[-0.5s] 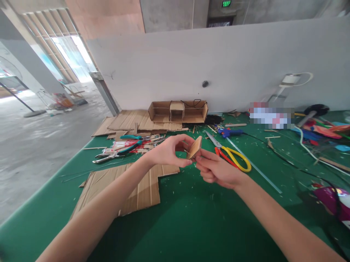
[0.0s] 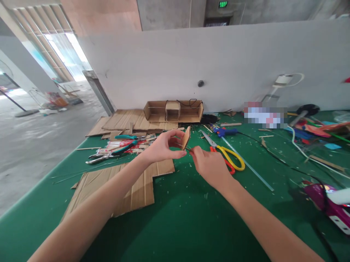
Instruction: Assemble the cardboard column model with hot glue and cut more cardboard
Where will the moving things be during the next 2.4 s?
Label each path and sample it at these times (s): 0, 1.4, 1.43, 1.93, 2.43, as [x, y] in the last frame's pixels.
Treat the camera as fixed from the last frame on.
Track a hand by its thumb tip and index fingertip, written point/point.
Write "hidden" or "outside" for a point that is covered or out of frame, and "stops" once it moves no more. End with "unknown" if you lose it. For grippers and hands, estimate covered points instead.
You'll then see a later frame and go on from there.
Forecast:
small cardboard piece: [186, 138] [173, 131] [174, 131] [179, 132] [180, 130]
scissors with red and yellow handles: [220, 151] [214, 148] [213, 147] [214, 143] [208, 154]
thin dark stick: [188, 150] [185, 158] stops
left hand: [186, 154]/[186, 141] [171, 129]/[170, 127] [171, 129]/[170, 128] [179, 135]/[176, 132] [181, 132]/[175, 129]
right hand: [192, 153]/[193, 157] [224, 159]/[221, 153] [222, 158]/[221, 152] [208, 149]/[210, 152] [203, 163]/[203, 163]

